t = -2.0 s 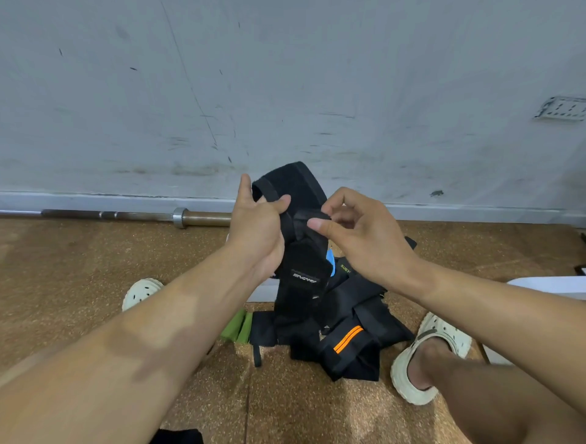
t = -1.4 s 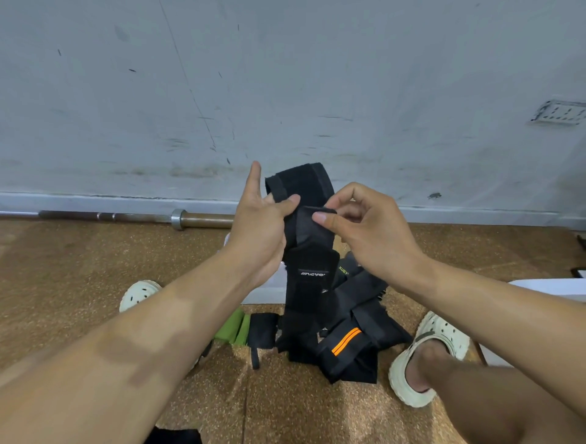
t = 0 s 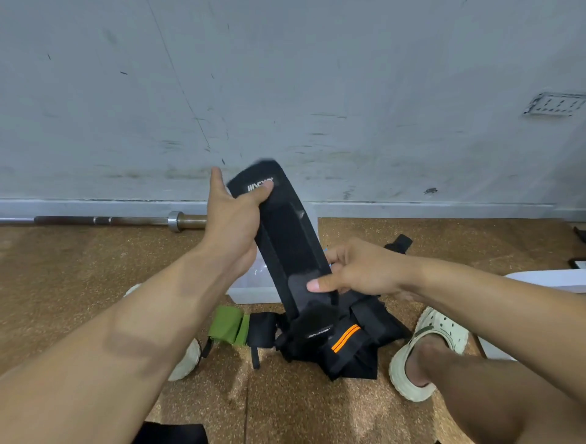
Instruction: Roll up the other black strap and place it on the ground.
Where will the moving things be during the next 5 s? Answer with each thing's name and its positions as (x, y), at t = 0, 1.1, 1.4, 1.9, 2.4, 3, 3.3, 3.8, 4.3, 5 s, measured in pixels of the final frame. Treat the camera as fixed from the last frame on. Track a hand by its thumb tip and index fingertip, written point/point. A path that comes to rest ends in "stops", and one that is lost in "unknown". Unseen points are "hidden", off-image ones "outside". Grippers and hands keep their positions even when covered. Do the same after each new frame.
black wrist strap with white logo: (288, 243) (321, 298) (318, 296) (330, 281) (323, 274) (327, 270) (329, 268) (326, 269) (327, 268) (330, 260)
left hand: (275, 187)/(223, 166) (347, 259)/(312, 202) (344, 245)/(338, 210) (312, 238)/(328, 239) (317, 229)/(330, 232) (325, 231)/(316, 214) (326, 225)/(319, 214) (323, 255)/(312, 204) (325, 239)/(314, 206) (335, 231)/(325, 218)
right hand: (308, 289)/(306, 282) (332, 239)/(338, 237) (343, 223)/(344, 207) (326, 243)/(335, 225) (323, 243)/(336, 230) (333, 239)/(330, 221) (335, 235)/(333, 218) (338, 245)/(331, 221) (336, 245)/(336, 223) (338, 234)/(336, 209)

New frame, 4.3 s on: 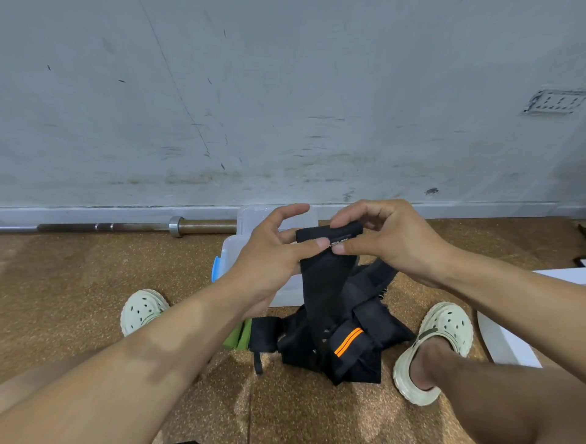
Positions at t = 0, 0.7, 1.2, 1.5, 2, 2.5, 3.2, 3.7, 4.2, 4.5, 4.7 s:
black wrist strap with white logo: (326, 273) (329, 265) (326, 266) (322, 260) (324, 255) (316, 257) (324, 258) (318, 258) stops
left hand: (324, 243)/(312, 211) (333, 236)/(324, 222) (321, 223)/(320, 224) (319, 232)/(308, 208) (322, 233)/(312, 217) (307, 236)/(307, 227) (316, 217)/(329, 225) (315, 232)/(321, 219) (331, 243)/(300, 195) (320, 212)/(327, 224) (312, 226)/(310, 222)
right hand: (334, 250)/(334, 227) (337, 238)/(334, 213) (332, 246)/(333, 222) (337, 238)/(324, 214) (336, 227)/(338, 200) (323, 228)/(327, 203) (328, 247)/(334, 221) (331, 235)/(322, 215) (330, 232)/(322, 220) (328, 238)/(325, 212) (322, 246)/(316, 209)

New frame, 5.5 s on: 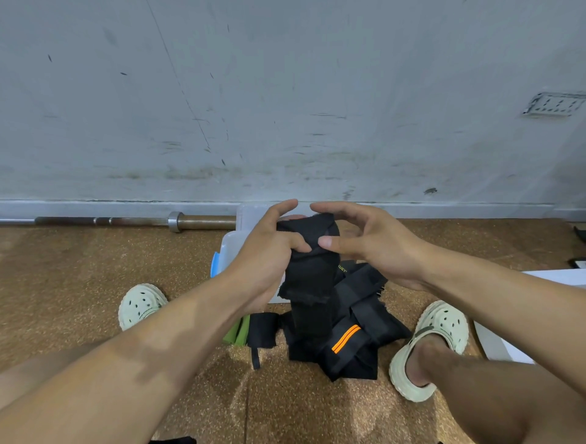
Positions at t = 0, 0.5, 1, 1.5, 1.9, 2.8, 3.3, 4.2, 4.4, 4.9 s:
black wrist strap with white logo: (310, 258) (316, 251) (325, 255) (316, 239) (319, 251) (317, 237) (314, 238) (313, 233) stops
left hand: (301, 251)/(302, 204) (317, 264)/(310, 201) (324, 212)/(330, 218) (314, 227)/(308, 196) (310, 210)/(304, 193) (317, 237)/(299, 196) (312, 226)/(294, 184) (315, 243)/(298, 183) (317, 238)/(290, 180) (311, 229)/(289, 185)
right hand: (321, 241)/(311, 207) (323, 249)/(319, 220) (322, 247)/(327, 208) (328, 219)/(317, 204) (322, 246)/(319, 211) (328, 230)/(320, 203) (324, 237)/(315, 204) (322, 218)/(307, 213) (323, 227)/(314, 206) (325, 222)/(316, 195)

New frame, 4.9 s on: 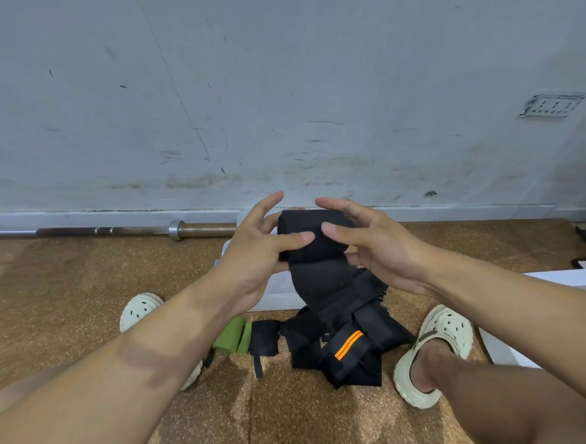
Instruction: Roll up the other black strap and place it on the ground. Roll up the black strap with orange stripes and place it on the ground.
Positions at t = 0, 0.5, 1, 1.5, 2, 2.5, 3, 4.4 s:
black wrist strap with white logo: (314, 240) (313, 245) (302, 243) (305, 242) (290, 271) (259, 254) (276, 307) (279, 332)
left hand: (309, 236)/(288, 193) (305, 207)/(298, 208) (291, 216)/(303, 225) (308, 232)/(283, 199) (284, 229)/(269, 226) (233, 249)/(255, 238) (237, 235)/(226, 224) (261, 213)/(235, 204)
right hand: (323, 229)/(314, 202) (314, 243)/(314, 205) (309, 255)/(305, 215) (322, 237)/(311, 215) (284, 259)/(300, 221) (250, 250)/(277, 193) (285, 325)/(289, 288) (286, 348)/(290, 319)

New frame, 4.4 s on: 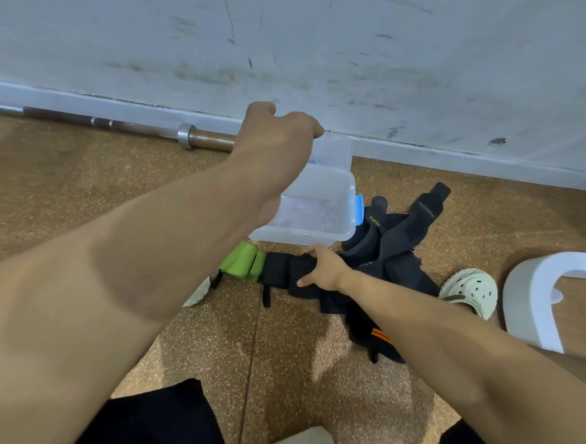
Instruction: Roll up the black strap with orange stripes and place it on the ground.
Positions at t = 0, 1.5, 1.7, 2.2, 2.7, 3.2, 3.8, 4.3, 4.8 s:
black wrist strap with white logo: (303, 275) (321, 281) stops
plain black BOKEERSI wrist strap: (396, 240) (418, 285) (480, 255) hidden hidden (508, 317) (524, 278) outside (518, 251)
left hand: (316, 121)/(276, 103) (319, 148)/(292, 123) (331, 153)/(304, 129) (385, 173)/(363, 163) (375, 195)/(383, 203) (378, 241)/(388, 143) (286, 167)/(315, 146) (395, 266)/(404, 197) (359, 162)/(363, 171)
right hand: (300, 286)/(308, 257) (395, 263)/(397, 254) (427, 227)/(438, 225) (484, 180)/(493, 173) (445, 219)/(474, 225) (432, 240)/(398, 189) (437, 281)/(422, 272) (423, 192)/(395, 191) (392, 219)/(401, 238)

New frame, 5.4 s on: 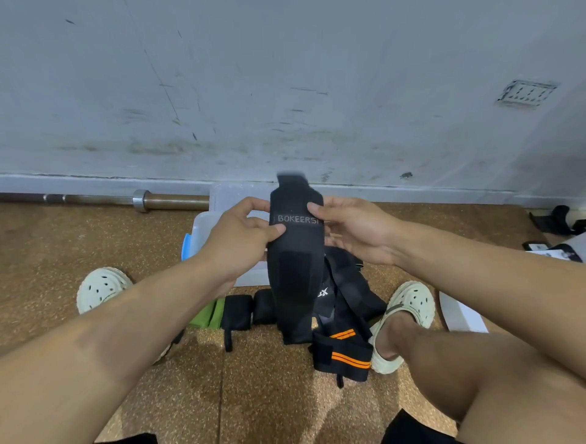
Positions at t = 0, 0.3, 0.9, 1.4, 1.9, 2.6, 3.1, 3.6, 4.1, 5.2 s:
plain black BOKEERSI wrist strap: (297, 256) (289, 256) (283, 277) (283, 282) (278, 271) (264, 286) (261, 329) (270, 337) (277, 265) (303, 284)
black strap with orange stripes: (344, 354) (344, 354) (344, 354) (342, 369) (350, 269) (304, 245) (285, 257) (317, 247) (339, 247) (310, 216)
left hand: (281, 225)/(280, 212) (276, 219)/(272, 205) (280, 243)/(284, 231) (281, 249)/(283, 240) (273, 236)/(277, 220) (249, 226)/(241, 201) (290, 233)/(243, 179) (297, 235)/(269, 196) (268, 224)/(252, 198) (317, 243)/(280, 195)
right hand: (307, 210)/(304, 212) (301, 216)/(301, 214) (336, 265)/(333, 256) (327, 356)/(333, 349) (349, 255)/(336, 244) (322, 235)/(308, 196) (321, 230)/(315, 246) (332, 205)/(351, 183) (345, 205)/(357, 168) (322, 217)/(323, 210)

